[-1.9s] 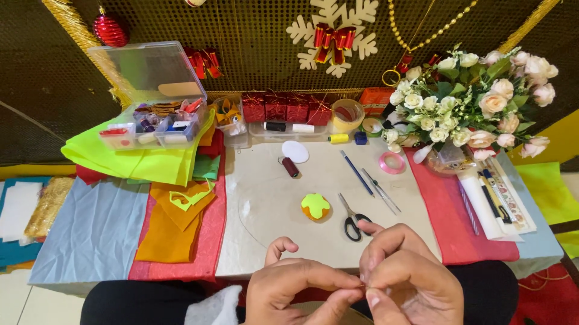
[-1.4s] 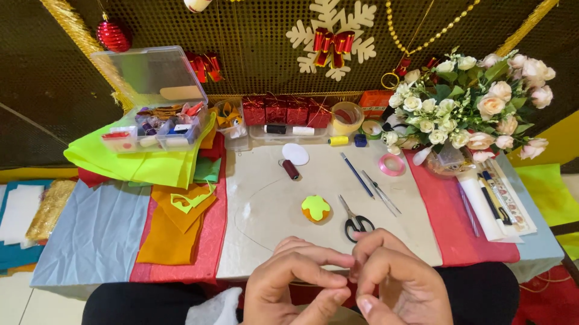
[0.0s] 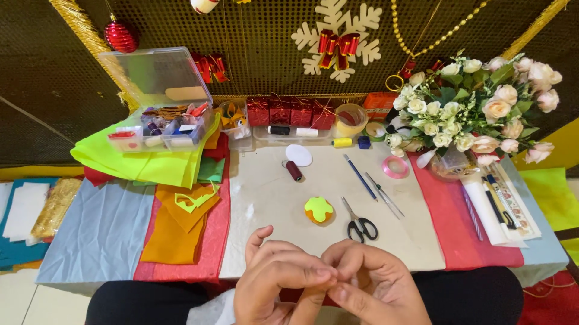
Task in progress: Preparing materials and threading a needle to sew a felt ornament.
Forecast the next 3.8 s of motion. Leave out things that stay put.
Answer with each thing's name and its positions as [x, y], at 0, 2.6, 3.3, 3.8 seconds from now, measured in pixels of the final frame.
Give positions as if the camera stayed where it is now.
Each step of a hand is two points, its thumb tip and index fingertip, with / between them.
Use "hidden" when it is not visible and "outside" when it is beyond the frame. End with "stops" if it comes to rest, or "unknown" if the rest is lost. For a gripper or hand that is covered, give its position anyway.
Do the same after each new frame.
sewing needle with dark thread: [336, 280] [305, 263] [343, 302] [349, 307]
left hand: [331, 280]/[321, 284] [304, 270]/[295, 258] [340, 306]/[322, 292] [340, 314]/[325, 297]

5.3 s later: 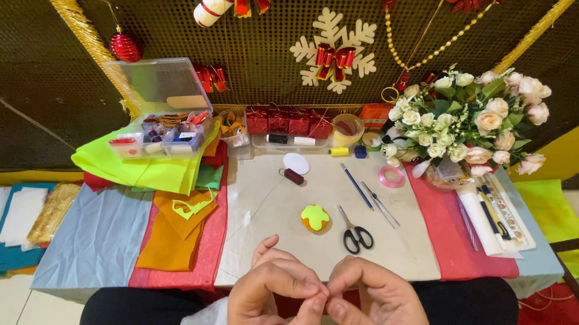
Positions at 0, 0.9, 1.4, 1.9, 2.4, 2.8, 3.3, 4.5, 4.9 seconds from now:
sewing needle with dark thread: [327, 293] [319, 275] [321, 269] [321, 270] [335, 290] [339, 295] [337, 295] [325, 281] [329, 272]
left hand: [319, 296]/[301, 294] [314, 281]/[298, 283] [316, 276]/[300, 277] [316, 274]/[302, 273] [332, 296]/[319, 287] [332, 302]/[323, 294] [334, 297]/[330, 274] [323, 274]/[318, 276] [324, 269]/[319, 270]
right hand: [331, 306]/[332, 298] [326, 294]/[320, 269] [331, 283]/[331, 278] [333, 279]/[331, 276] [359, 305]/[351, 301] [359, 308]/[352, 303] [357, 300]/[351, 306] [323, 294]/[317, 273] [335, 278]/[334, 274]

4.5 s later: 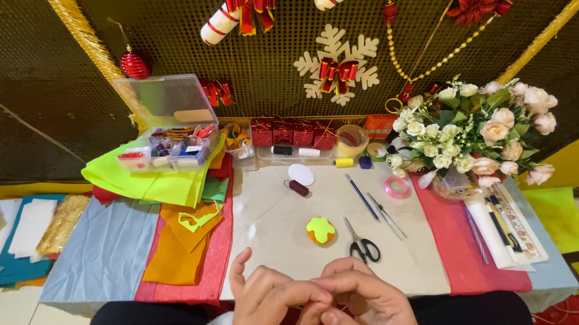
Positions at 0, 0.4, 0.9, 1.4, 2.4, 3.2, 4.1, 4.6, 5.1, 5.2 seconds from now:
sewing needle with dark thread: [329, 302] [333, 293] [332, 292] [342, 309] [340, 315] [341, 317] [340, 321] hidden hidden hidden
left hand: [328, 296]/[322, 298] [328, 290]/[323, 291] [335, 303]/[322, 291] [339, 314]/[324, 312] [342, 324]/[324, 316] outside/[326, 317] [337, 321]/[326, 320] [327, 314]/[325, 324] stops
right hand: [328, 315]/[321, 293] [340, 299]/[339, 295] [349, 296]/[348, 290] [340, 319]/outside [332, 323]/outside [337, 324]/outside [338, 319]/[362, 324] [367, 303]/[363, 307] stops

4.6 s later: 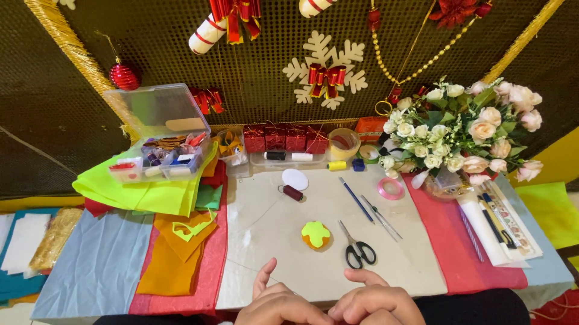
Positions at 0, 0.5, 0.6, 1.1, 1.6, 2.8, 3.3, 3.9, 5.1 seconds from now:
sewing needle with dark thread: hidden hidden hidden hidden hidden hidden hidden [330, 304] [274, 236]
left hand: [323, 319]/outside [324, 318]/outside [322, 315]/outside [315, 309]/[312, 322] [314, 310]/[310, 321] [300, 293]/[300, 279] [302, 289]/[295, 283] [327, 295]/[324, 304] [238, 247]/[237, 243]
right hand: [362, 306]/[358, 310] [363, 308]/[358, 312] [363, 308]/[357, 311] [365, 310]/[360, 315] [356, 322]/outside [351, 320]/outside [351, 321]/outside [325, 311]/[334, 319] [339, 221]/[338, 224]

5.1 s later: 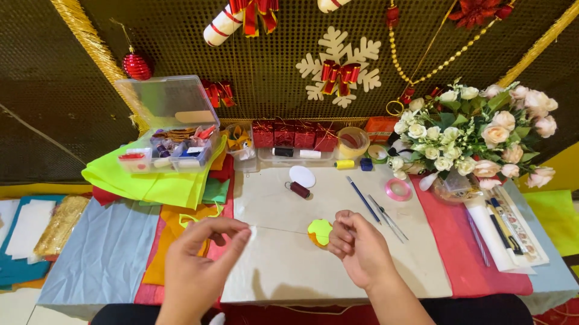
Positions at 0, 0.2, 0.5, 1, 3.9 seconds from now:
sewing needle with dark thread: [280, 230] [266, 222] [261, 217] [244, 209] [121, 274]
left hand: [246, 239]/[244, 235] [221, 227]/[221, 223] [207, 223]/[205, 217] [174, 230]/[163, 225] [14, 312]/outside
right hand: [345, 218]/[344, 221] [345, 216]/[345, 218] [352, 214]/[351, 216] [327, 200]/[327, 202] [360, 252]/[374, 251]

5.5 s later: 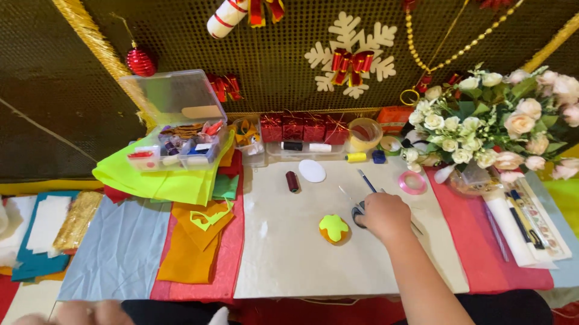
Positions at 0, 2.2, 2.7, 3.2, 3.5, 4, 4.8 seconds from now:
black-handled scissors: [356, 209] [397, 241] stops
sewing needle with dark thread: hidden [332, 287] [308, 291] [356, 315] [384, 321] [461, 315] outside

